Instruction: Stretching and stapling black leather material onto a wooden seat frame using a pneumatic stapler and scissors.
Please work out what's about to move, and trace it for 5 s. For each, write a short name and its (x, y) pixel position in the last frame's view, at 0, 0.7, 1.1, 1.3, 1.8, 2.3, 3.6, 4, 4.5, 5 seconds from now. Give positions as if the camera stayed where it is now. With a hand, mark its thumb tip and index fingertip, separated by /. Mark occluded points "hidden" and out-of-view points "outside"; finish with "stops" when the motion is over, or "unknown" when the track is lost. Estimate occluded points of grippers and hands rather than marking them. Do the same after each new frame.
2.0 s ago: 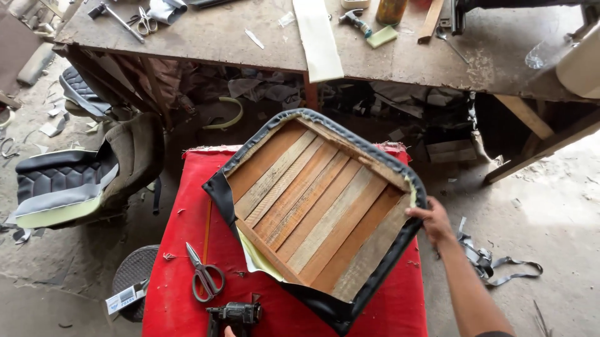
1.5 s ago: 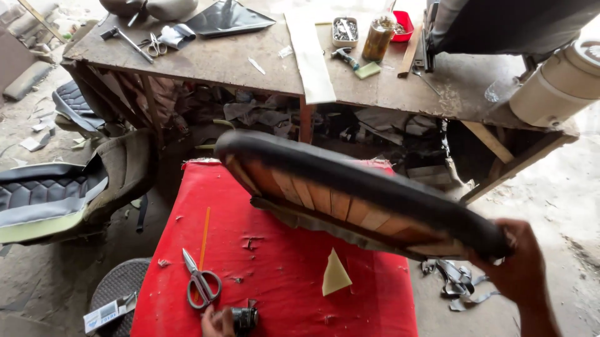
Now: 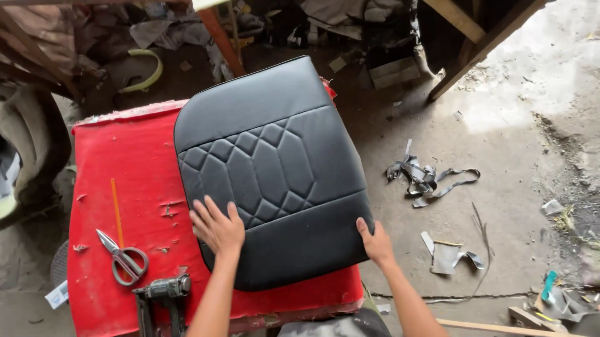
black leather seat with wooden frame: (272, 173) (280, 191) (281, 180) (286, 175) (310, 170) (315, 175) (290, 181) (283, 177) (281, 188) (279, 202)
left hand: (230, 207)/(205, 198) (197, 212)/(181, 200) (286, 220)/(263, 200) (371, 245)/(358, 214) (390, 236)/(387, 210) (360, 242)/(371, 225) (247, 239)/(228, 224) (247, 240)/(224, 233) (339, 276)/(315, 273) (363, 282)/(351, 288)
right hand: (359, 218)/(366, 227) (358, 235)/(370, 236) (369, 207)/(354, 209) (376, 204)/(362, 211) (392, 196)/(376, 212) (390, 207)/(382, 201) (354, 245)/(348, 249) (397, 186)/(413, 172) (321, 190)/(312, 162) (332, 272)/(305, 273)

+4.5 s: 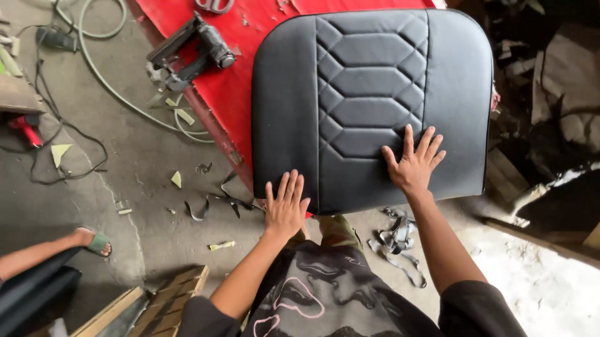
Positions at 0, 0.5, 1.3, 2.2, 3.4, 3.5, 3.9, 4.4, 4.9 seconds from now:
black leather seat with wooden frame: (371, 108) (360, 111) (366, 77) (389, 98) (389, 99) (396, 92) (397, 87) (402, 74) (400, 57)
left hand: (309, 198)/(303, 176) (310, 222)/(298, 213) (313, 161)/(301, 164) (479, 38)/(462, 23) (371, 180)/(371, 142) (373, 180)/(374, 142) (393, 174)/(404, 128) (488, 94)/(504, 73) (508, 72)/(487, 68)
right hand: (385, 149)/(409, 127) (311, 191)/(301, 166) outside (370, 187)/(356, 194) (426, 177)/(424, 192) (435, 171)/(438, 186) (443, 159)/(453, 178) (425, 156)/(461, 150) (477, 88)/(493, 78)

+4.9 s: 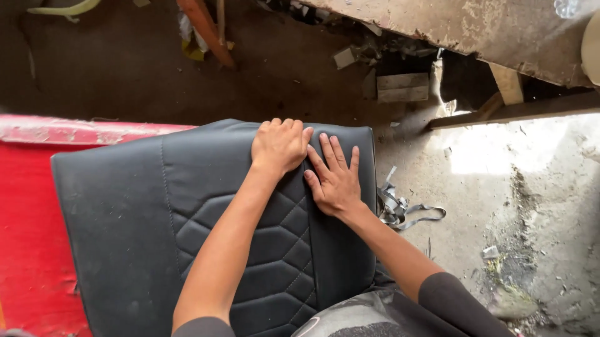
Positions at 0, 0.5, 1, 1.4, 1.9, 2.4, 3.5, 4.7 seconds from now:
black leather seat with wooden frame: (220, 234) (216, 233) (219, 237) (215, 227) (220, 224) (225, 229) outside outside
left hand: (311, 133)/(294, 135) (303, 122)/(287, 135) (304, 117)/(287, 136) (302, 134)/(290, 135) (304, 129)/(288, 135) (297, 127)/(287, 134) outside outside
right hand: (305, 175)/(307, 149) (307, 160)/(306, 135) (299, 147)/(304, 130) (301, 139)/(306, 134) (332, 175)/(335, 147) (302, 142)/(299, 129) outside outside

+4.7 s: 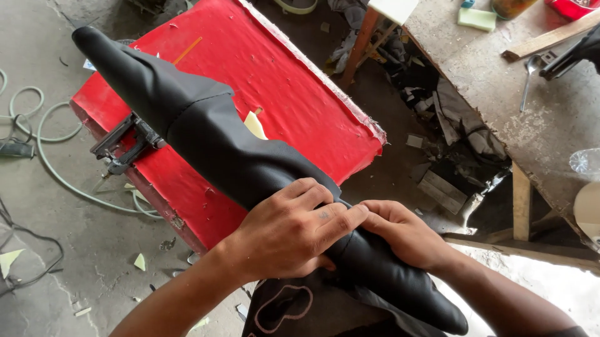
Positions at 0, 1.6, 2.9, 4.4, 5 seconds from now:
black leather seat with wooden frame: (267, 183) (307, 134) (281, 139) (283, 142) (258, 138)
pneumatic staple gun: (129, 145) (129, 145) (151, 175) (191, 235) (126, 170)
left hand: (338, 256)/(367, 208) (267, 226)/(304, 206) (158, 198)/(151, 191) (181, 253)/(189, 235) (136, 181)/(123, 161)
right hand: (354, 212)/(354, 232) (287, 172)/(296, 191) (242, 202)/(250, 207) (239, 201)/(250, 209) (216, 187)/(220, 175)

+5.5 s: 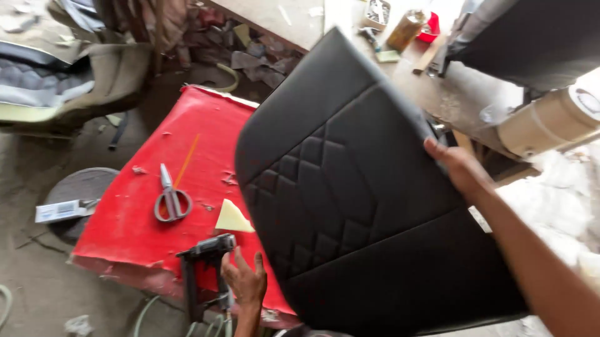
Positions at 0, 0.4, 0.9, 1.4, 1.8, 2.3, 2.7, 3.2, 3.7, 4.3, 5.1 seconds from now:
black leather seat with wooden frame: (370, 201) (366, 218) (350, 202) (347, 196) (347, 178) (348, 188) (344, 185) (351, 185) (360, 182) (359, 184) (354, 184)
left hand: (253, 257)/(238, 249) (306, 216)/(283, 212) (306, 193)/(286, 183) (289, 248)/(284, 261) (296, 205)/(272, 201) (338, 159)/(334, 147) (357, 160)/(353, 145) (390, 226)/(387, 206) (394, 228)/(391, 207) (392, 228)/(390, 207) (330, 203)/(331, 190)
right hand: (426, 142)/(419, 168) (435, 208)/(427, 210) (392, 258)/(385, 266) (426, 190)/(424, 196) (422, 221)/(414, 226) (424, 218)/(423, 233) (416, 228)/(408, 240) (417, 227)/(408, 237) (395, 242)/(384, 234) (377, 248)/(376, 239) (375, 256)/(373, 242)

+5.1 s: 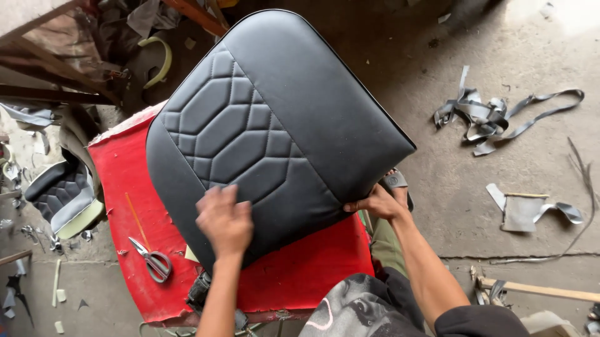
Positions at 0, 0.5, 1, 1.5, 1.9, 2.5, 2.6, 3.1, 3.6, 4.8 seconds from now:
black leather seat with wooden frame: (272, 136) (232, 116) (120, 314) outside (56, 303) (47, 263) (55, 264) (23, 292) (91, 294) outside
left hand: (243, 199)/(233, 185) (193, 251)/(189, 243) outside/(319, 336) outside outside outside outside outside outside (203, 325)/(213, 281)
right hand: (349, 212)/(346, 188) (270, 173)/(265, 141) outside outside (27, 201)/(59, 214) (15, 148)/(77, 179) (15, 146)/(76, 183) outside/(36, 227) outside/(21, 241) outside

